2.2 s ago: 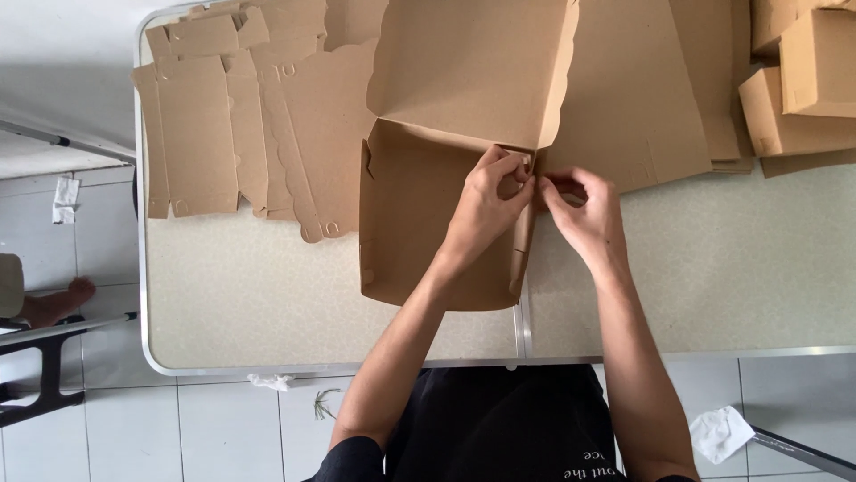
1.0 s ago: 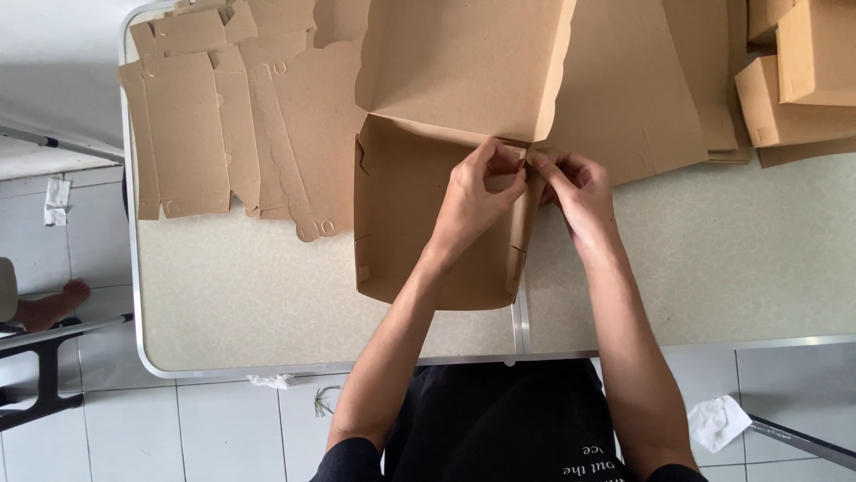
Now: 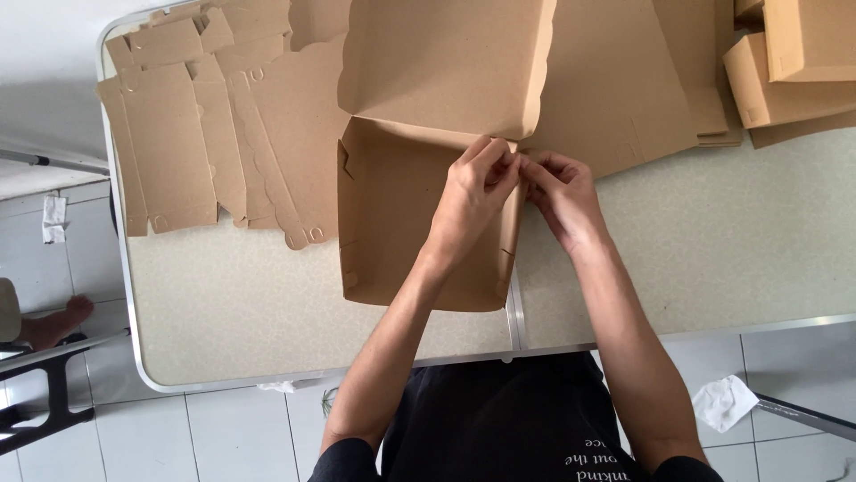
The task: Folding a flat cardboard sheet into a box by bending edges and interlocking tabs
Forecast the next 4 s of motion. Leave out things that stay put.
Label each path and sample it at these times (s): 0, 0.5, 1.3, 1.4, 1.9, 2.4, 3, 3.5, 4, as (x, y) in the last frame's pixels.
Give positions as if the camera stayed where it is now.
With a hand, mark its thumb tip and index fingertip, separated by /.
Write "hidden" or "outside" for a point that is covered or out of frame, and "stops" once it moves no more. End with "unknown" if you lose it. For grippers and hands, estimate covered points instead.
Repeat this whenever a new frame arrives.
brown cardboard box with hinged lid: (436, 142) (446, 142) (445, 139) (443, 139) (446, 136) (446, 136) (448, 145) (437, 137) (444, 124)
left hand: (519, 164)/(508, 168) (523, 159)/(519, 157) (512, 157)/(508, 167) (512, 157)/(508, 167) (502, 155)/(495, 163) (357, 138)/(340, 141) (373, 155)/(362, 143) (350, 164)/(347, 180) (362, 174)/(367, 182)
right hand: (515, 159)/(517, 172) (516, 159)/(527, 173) (555, 169)/(532, 164) (544, 162)/(523, 159) (537, 137)/(540, 160) (550, 119)/(536, 148) (557, 136)/(520, 153) (577, 119)/(512, 130) (508, 74)/(517, 88)

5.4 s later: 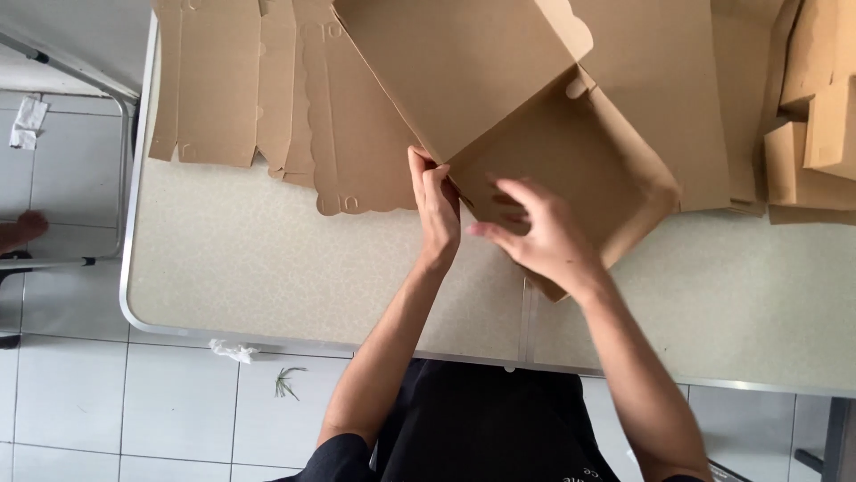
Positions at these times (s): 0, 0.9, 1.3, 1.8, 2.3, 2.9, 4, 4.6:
brown cardboard box with hinged lid: (514, 120) (524, 119) (525, 118) (534, 121) stops
left hand: (446, 169)/(446, 170) (489, 205)/(467, 170) (472, 210)/(447, 179) (471, 212)/(454, 187) (471, 202)/(456, 186) (479, 198)/(454, 184) (478, 194)/(453, 183) (475, 196)/(450, 190)
right hand: (471, 231)/(487, 181) (486, 189)/(477, 185) (483, 186)/(479, 183) (488, 188)/(488, 186) stops

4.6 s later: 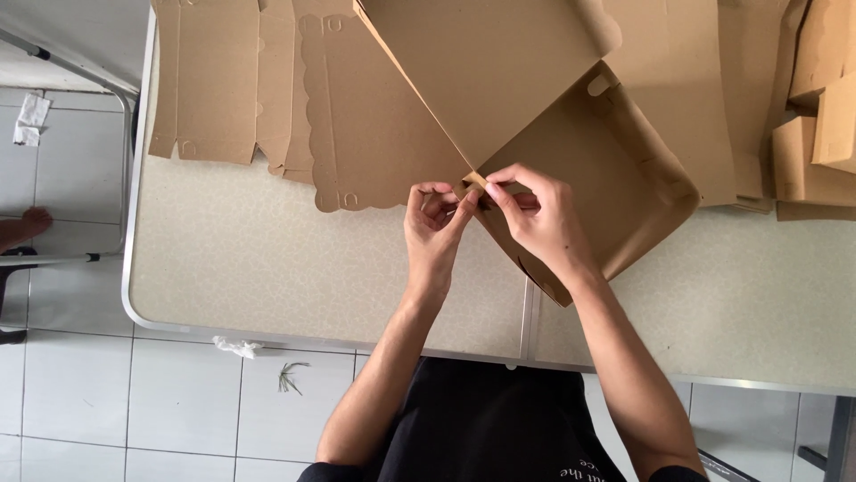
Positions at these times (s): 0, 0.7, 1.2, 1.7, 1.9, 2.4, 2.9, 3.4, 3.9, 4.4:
left hand: (473, 194)/(448, 188) (479, 205)/(450, 204) (477, 200)/(447, 202) (450, 193)/(482, 193) (445, 190)/(477, 201) (464, 185)/(476, 203) (453, 171)/(481, 199) (432, 179)/(472, 198) (426, 186)/(467, 201) (425, 182)/(461, 198)
right hand: (489, 187)/(483, 183) (490, 194)/(490, 192) (486, 190)/(487, 189) (493, 193)/(487, 195) (498, 189)/(488, 190) (501, 190)/(492, 191) (504, 182)/(493, 189) (495, 175)/(495, 185) (594, 90)/(615, 63) (580, 87)/(588, 91)

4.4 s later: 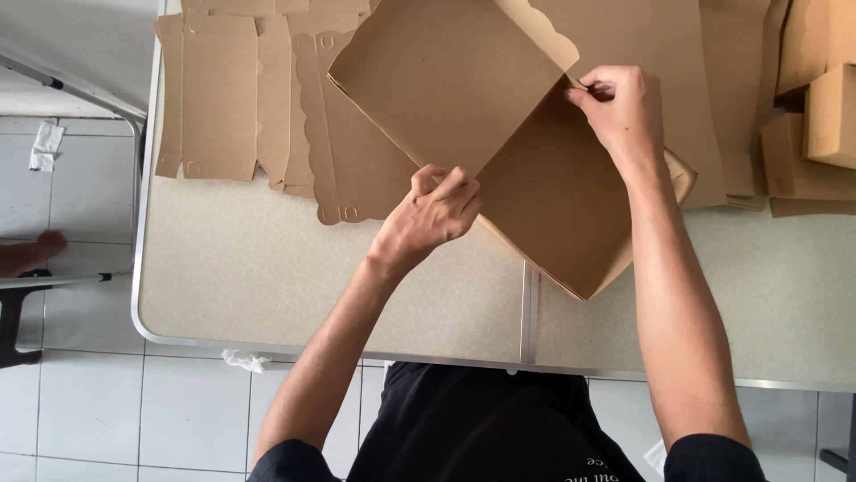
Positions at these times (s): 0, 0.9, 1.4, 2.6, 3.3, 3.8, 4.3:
brown cardboard box with hinged lid: (519, 131) (515, 139) (495, 158) (493, 165) (491, 161) (487, 160) (499, 167)
left hand: (417, 191)/(453, 205) (461, 214)/(495, 218) (508, 255)/(484, 244) (486, 80)/(507, 95) (501, 81)/(517, 103) (502, 87)/(518, 111) (532, 113)/(507, 27)
right hand: (566, 93)/(574, 97) (560, 86)/(562, 88) (532, 86)/(520, 84) (550, 98)/(538, 105) (650, 112)/(628, 111) (628, 114)/(627, 119) (629, 145)/(679, 62)

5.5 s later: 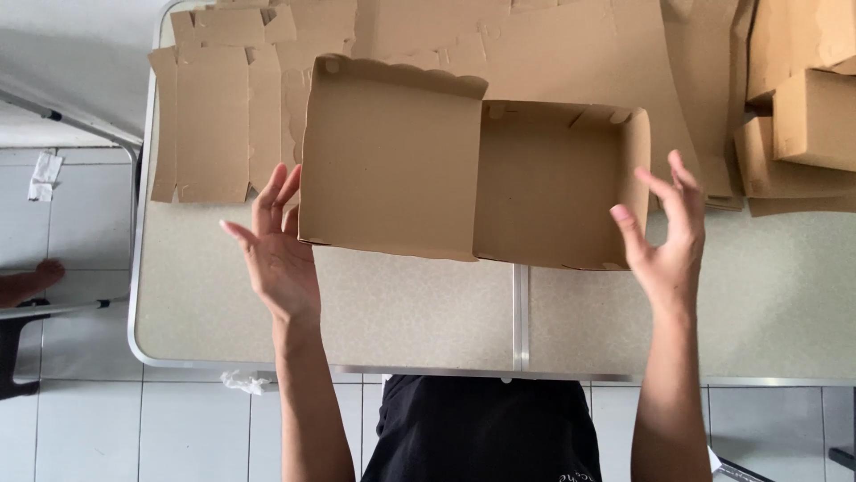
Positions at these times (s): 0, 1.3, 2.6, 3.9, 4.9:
brown cardboard box with hinged lid: (477, 171) (456, 134) (511, 185) (522, 170) (506, 165)
left hand: (224, 230)/(278, 170) (341, 123)/(336, 69) (413, 245)/(438, 204) (435, 217)/(417, 173) (443, 110)/(427, 78)
right hand: (613, 205)/(640, 169) (608, 196)/(642, 155) (610, 172)/(648, 110) (584, 211)/(582, 174) (574, 140)/(577, 85)

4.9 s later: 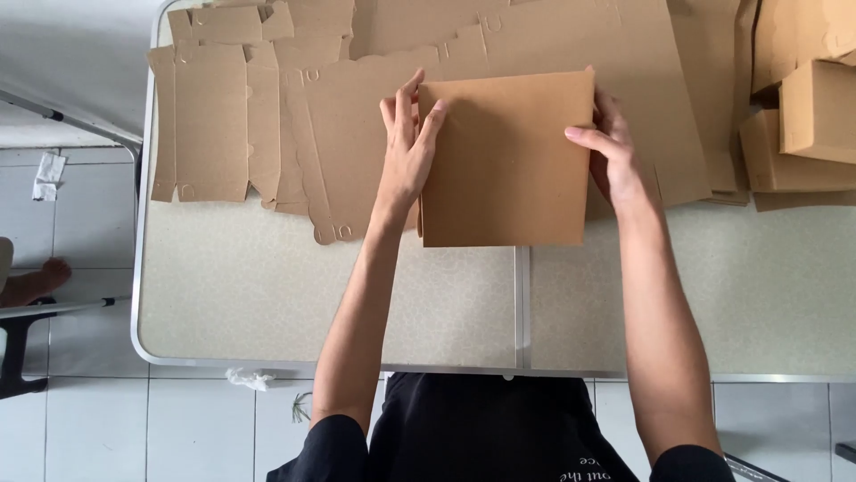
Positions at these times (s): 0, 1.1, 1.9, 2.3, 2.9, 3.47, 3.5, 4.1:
brown cardboard box with hinged lid: (506, 161) (510, 178) (509, 187) (507, 186) (508, 186) (509, 190) (507, 190) (499, 200)
left hand: (441, 105)/(425, 72) (423, 106)/(435, 105) (452, 109)/(444, 114) (447, 111)/(441, 126) (439, 118)/(440, 124) (588, 193)/(596, 150) (595, 196)/(598, 152) (589, 177)/(584, 140)
right hand: (574, 134)/(577, 78) (596, 112)/(601, 78) (584, 111)/(587, 93) (561, 105)/(560, 102) (577, 147)/(567, 111) (565, 144)/(563, 118) (566, 144)/(565, 120) (582, 143)/(573, 130)

